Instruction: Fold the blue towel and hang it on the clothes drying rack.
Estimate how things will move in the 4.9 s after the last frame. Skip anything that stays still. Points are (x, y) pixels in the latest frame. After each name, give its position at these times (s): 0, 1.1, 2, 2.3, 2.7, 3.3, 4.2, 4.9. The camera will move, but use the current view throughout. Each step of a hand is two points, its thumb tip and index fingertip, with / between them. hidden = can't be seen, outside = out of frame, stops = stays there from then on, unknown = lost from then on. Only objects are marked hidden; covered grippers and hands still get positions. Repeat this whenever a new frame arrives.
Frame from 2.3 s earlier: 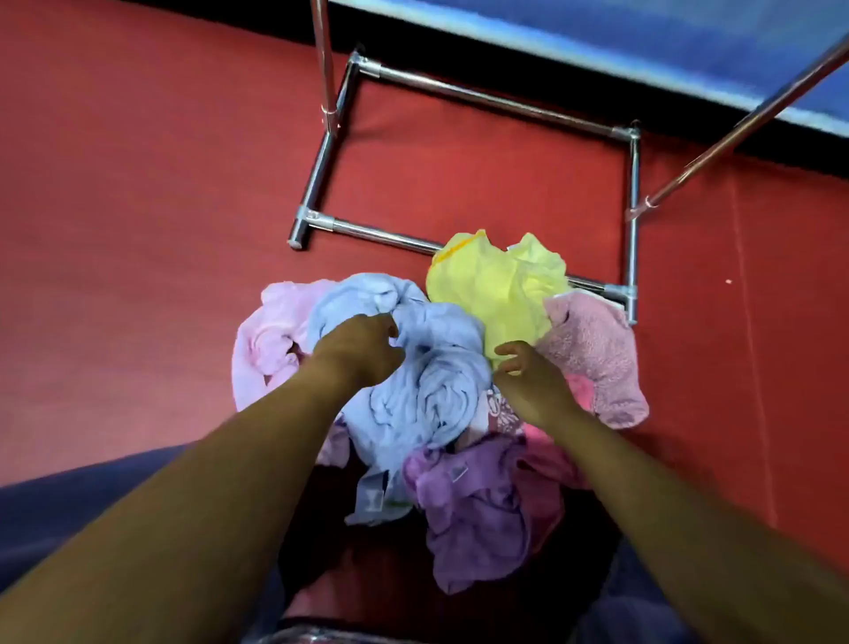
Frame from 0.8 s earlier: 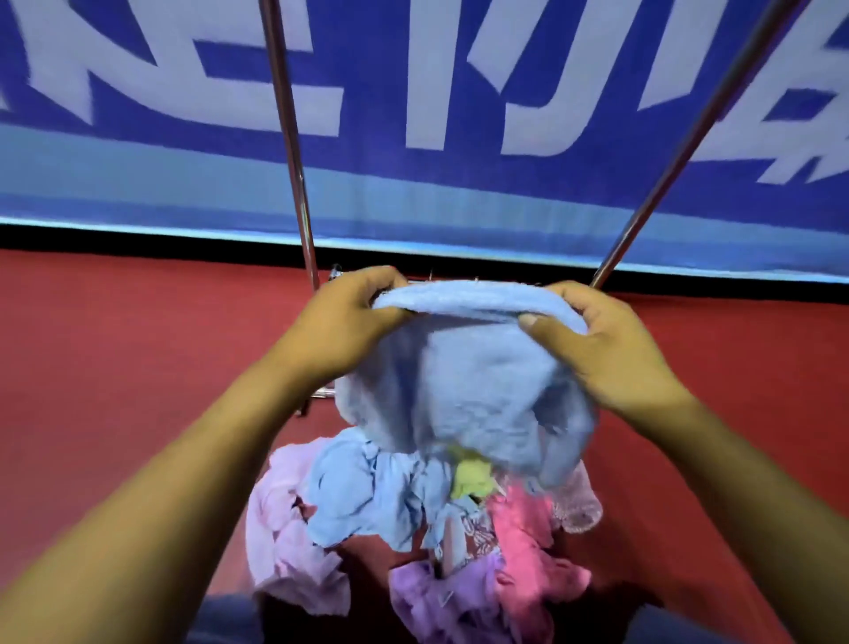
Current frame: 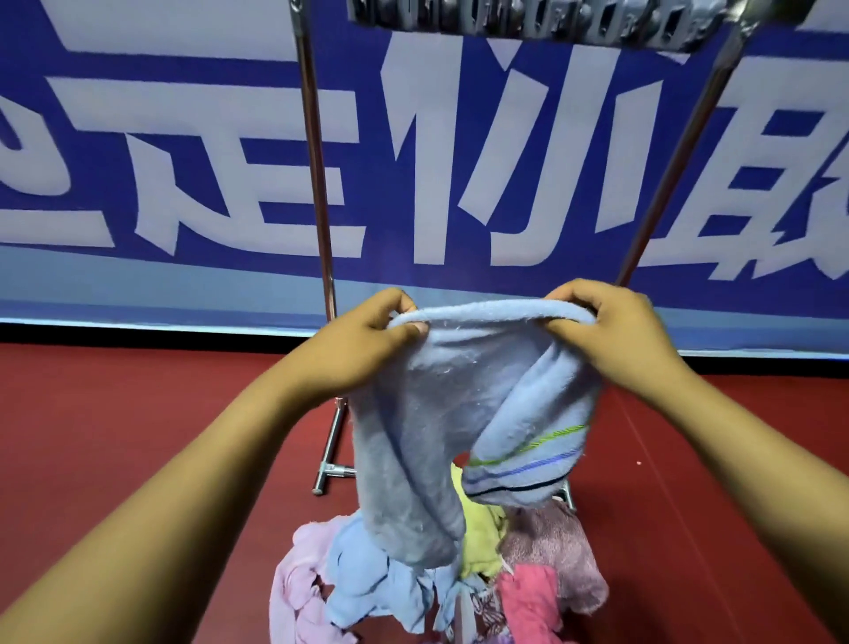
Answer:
light blue striped towel: (458, 405) (524, 400) (463, 408) (485, 405) (529, 402) (450, 426) (488, 386) (510, 386)
left hand: (424, 320)/(408, 331) (494, 340)/(473, 289) (458, 292)/(470, 305) (482, 334)/(488, 307) (460, 261)/(474, 287) (380, 215)/(400, 214) (329, 204)/(350, 209) (484, 168)/(485, 164)
right hand: (548, 317)/(538, 311) (550, 317)/(513, 313) (551, 292)/(544, 282) (515, 282)/(476, 272) (526, 295)/(522, 290) (620, 320)/(610, 321) (683, 241)/(648, 244) (567, 215)/(554, 209)

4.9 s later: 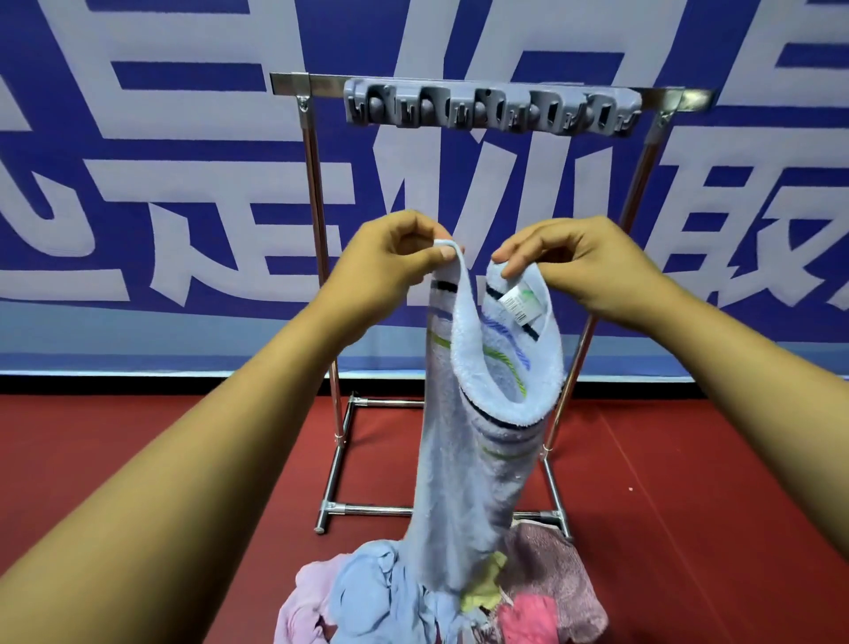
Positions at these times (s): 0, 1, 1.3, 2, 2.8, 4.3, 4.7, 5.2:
light blue striped towel: (478, 412) (440, 381) (432, 373) (429, 395) (444, 389) (457, 365) (458, 378) (454, 377)
left hand: (453, 248)/(452, 246) (444, 234)/(438, 236) (412, 237)/(403, 239) (370, 245)/(365, 245) (376, 245)/(366, 241) (385, 233)/(397, 225) (389, 235)/(401, 228) (406, 237)/(422, 223)
right hand: (518, 279)/(505, 278) (467, 310)/(471, 316) (498, 331)/(501, 324) (524, 261)/(507, 259) (521, 240)/(531, 240) (541, 235)/(530, 229) (548, 228)/(532, 227) (542, 239)/(521, 241)

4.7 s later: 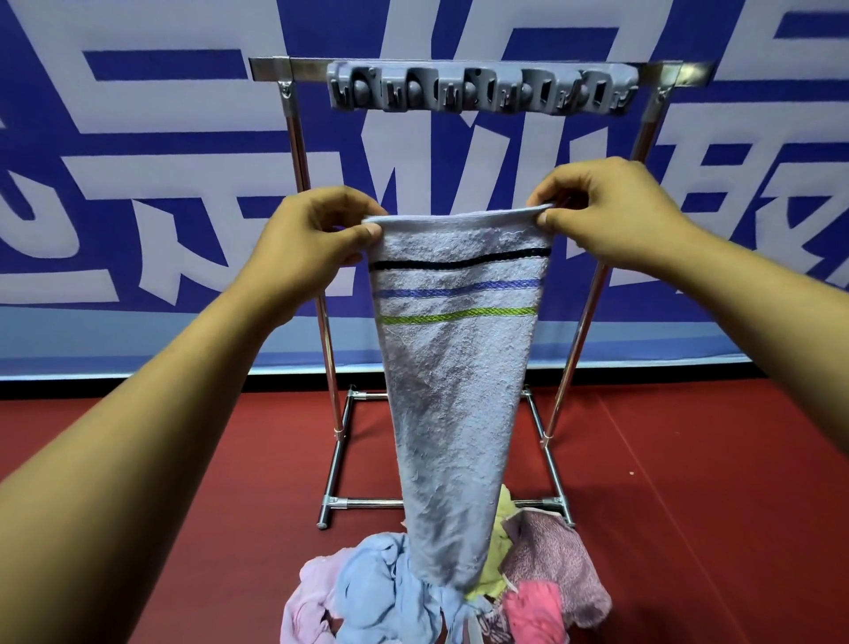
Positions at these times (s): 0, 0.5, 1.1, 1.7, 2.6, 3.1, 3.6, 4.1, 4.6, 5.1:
light blue striped towel: (454, 372) (450, 371) (458, 389) (472, 410) (450, 399) (449, 419) (435, 405) (448, 405) (445, 425) (432, 421)
left hand: (377, 225)/(389, 217) (395, 226)/(411, 210) (444, 238)/(452, 225) (451, 259)/(460, 253) (438, 253)/(443, 245) (430, 269)/(434, 264) (426, 294)/(429, 285) (417, 281)/(416, 274) (433, 281)/(435, 276) (429, 284)/(429, 282)
right hand: (543, 212)/(527, 211) (538, 224)/(515, 227) (490, 230)/(468, 233) (506, 242)/(474, 252) (476, 310)/(509, 285) (487, 299)/(466, 292) (489, 302)/(486, 309) (490, 270)/(492, 272) (476, 291)/(455, 268) (483, 294)/(467, 285)

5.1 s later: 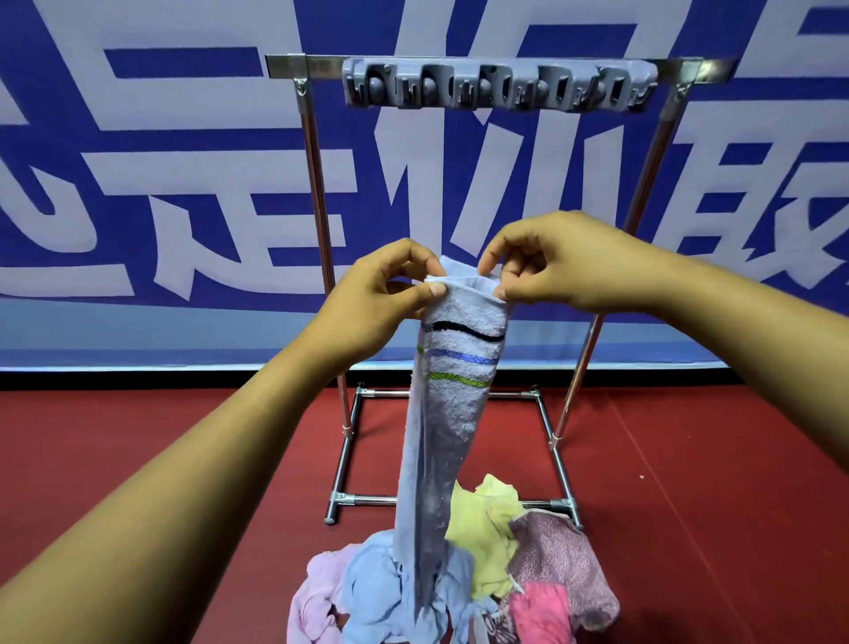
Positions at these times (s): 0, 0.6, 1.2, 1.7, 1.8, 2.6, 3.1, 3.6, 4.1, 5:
light blue striped towel: (444, 418) (447, 419) (457, 424) (472, 436) (476, 437) (472, 430) (483, 417) (462, 414) (448, 416) (486, 396)
left hand: (443, 281)/(443, 279) (434, 280)/(433, 277) (445, 286)/(445, 286) (457, 305)/(457, 303) (459, 303)/(459, 301) (456, 301)/(458, 303) (451, 272)/(447, 270) (446, 265)/(442, 253) (444, 264)/(435, 256) (465, 343)/(466, 332)
right hand: (498, 292)/(482, 283) (483, 290)/(476, 292) (496, 287)/(480, 306) (505, 296)/(481, 304) (512, 303)/(486, 311) (494, 318)/(505, 315) (497, 287)/(517, 286) (495, 267)/(511, 275) (452, 278)/(444, 275) (491, 248)/(475, 246)

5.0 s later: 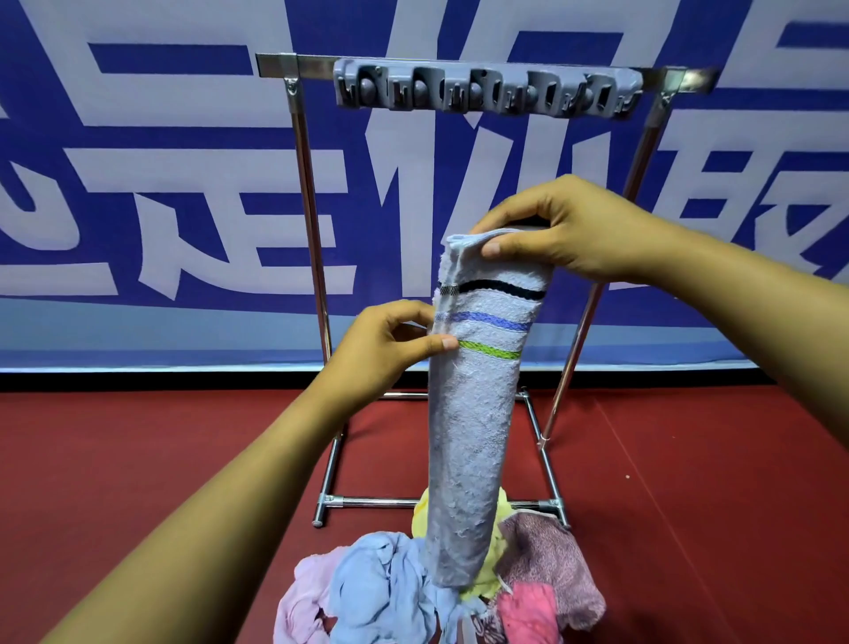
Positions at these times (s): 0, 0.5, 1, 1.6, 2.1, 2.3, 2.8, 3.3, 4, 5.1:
light blue striped towel: (475, 396) (464, 399) (472, 394) (468, 400) (451, 413) (451, 407) (455, 400) (457, 405) (449, 403) (428, 395)
left hand: (455, 343)/(456, 332) (456, 348)/(443, 343) (450, 337)/(424, 355) (442, 291)/(454, 305) (446, 276)/(437, 270) (437, 258)/(439, 268) (433, 252)/(437, 260) (448, 294)/(430, 256) (456, 281)/(450, 257) (445, 260)/(445, 253)
right hand: (481, 249)/(464, 247) (464, 246)/(471, 245) (461, 255)/(446, 242) (450, 252)/(440, 250) (453, 255)/(439, 250) (450, 249)/(438, 238) (437, 249)/(438, 243) (446, 244)/(452, 236) (465, 246)/(432, 235) (456, 286)/(470, 277)

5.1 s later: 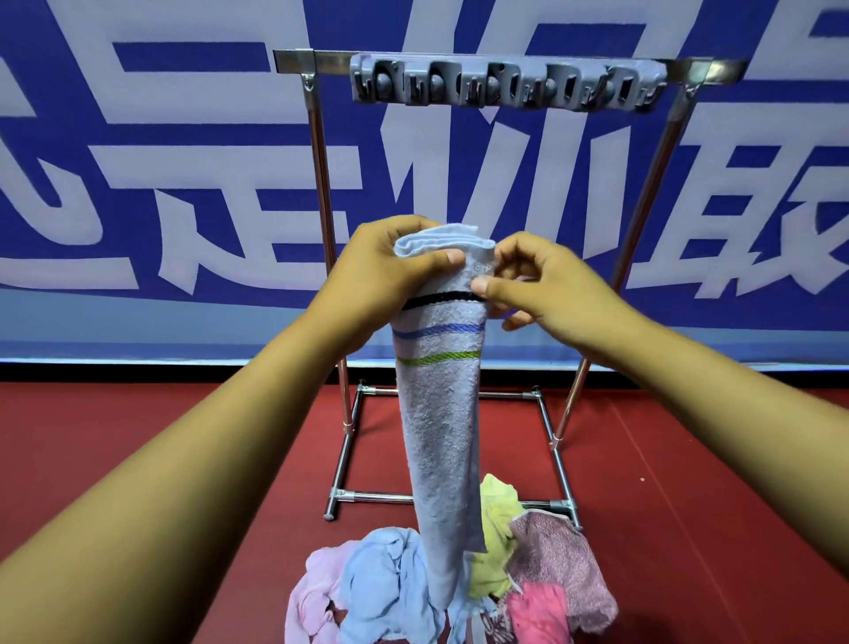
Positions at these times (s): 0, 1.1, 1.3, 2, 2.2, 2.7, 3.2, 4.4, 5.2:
light blue striped towel: (442, 392) (442, 371) (440, 370) (445, 377) (449, 385) (453, 407) (465, 382) (453, 395) (459, 403)
left hand: (461, 256)/(460, 249) (452, 225)/(451, 214) (458, 223)/(456, 212) (448, 334)/(460, 312) (445, 332)/(460, 324) (459, 287)/(479, 292) (481, 325)/(487, 283) (465, 352)/(461, 310) (466, 339)/(467, 295)
right hand: (471, 283)/(485, 274) (470, 398)/(492, 412) (473, 360)/(479, 346) (449, 254)/(443, 256) (461, 254)/(458, 258) (484, 294)/(458, 302) (476, 319)/(470, 322) (476, 337)/(469, 333) (475, 390)/(468, 376)

